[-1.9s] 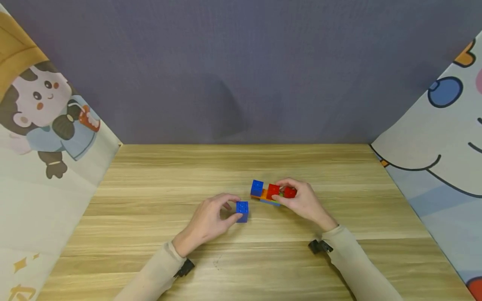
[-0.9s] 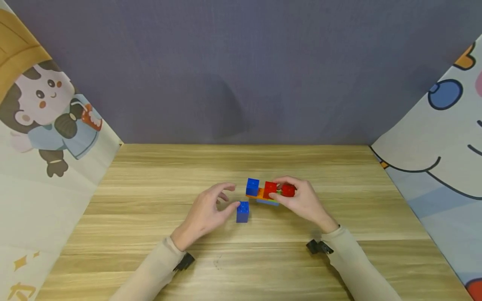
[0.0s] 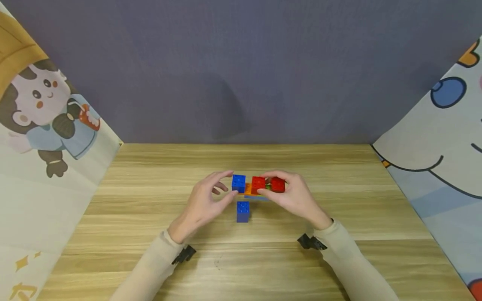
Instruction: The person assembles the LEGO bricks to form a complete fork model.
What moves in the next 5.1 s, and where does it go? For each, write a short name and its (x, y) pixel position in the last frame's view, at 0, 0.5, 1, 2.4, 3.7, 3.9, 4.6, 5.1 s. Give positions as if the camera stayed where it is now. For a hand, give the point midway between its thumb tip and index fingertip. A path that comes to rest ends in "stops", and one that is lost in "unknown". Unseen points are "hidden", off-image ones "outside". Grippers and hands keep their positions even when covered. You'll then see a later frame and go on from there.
multicolored three-pronged LEGO fork head: (258, 187) (249, 191) (246, 197) (244, 213) stops
tall blue LEGO handle block: (243, 212) (243, 212) (243, 212) (243, 212) (243, 212) (243, 231) stops
left hand: (237, 184) (227, 189) (224, 195) (223, 213) (225, 217) (225, 217) (233, 217) (250, 218)
right hand: (261, 186) (253, 191) (249, 197) (245, 215) (250, 215) (257, 214) (248, 223) (248, 223)

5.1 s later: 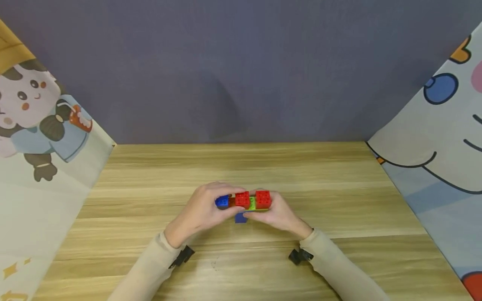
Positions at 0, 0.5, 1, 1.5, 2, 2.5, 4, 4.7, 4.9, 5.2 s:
multicolored three-pronged LEGO fork head: (242, 201) (243, 202) (242, 202) (242, 202) (243, 201) (242, 201) (242, 193) (241, 183) stops
tall blue LEGO handle block: (240, 218) (240, 219) (240, 219) (240, 218) (242, 218) (241, 218) (242, 219) (242, 211) stops
left hand: (247, 203) (246, 202) (246, 201) (247, 202) (241, 198) (225, 201) (224, 188) (221, 176) stops
right hand: (245, 209) (244, 209) (244, 210) (246, 206) (257, 199) (263, 199) (263, 185) (262, 175) stops

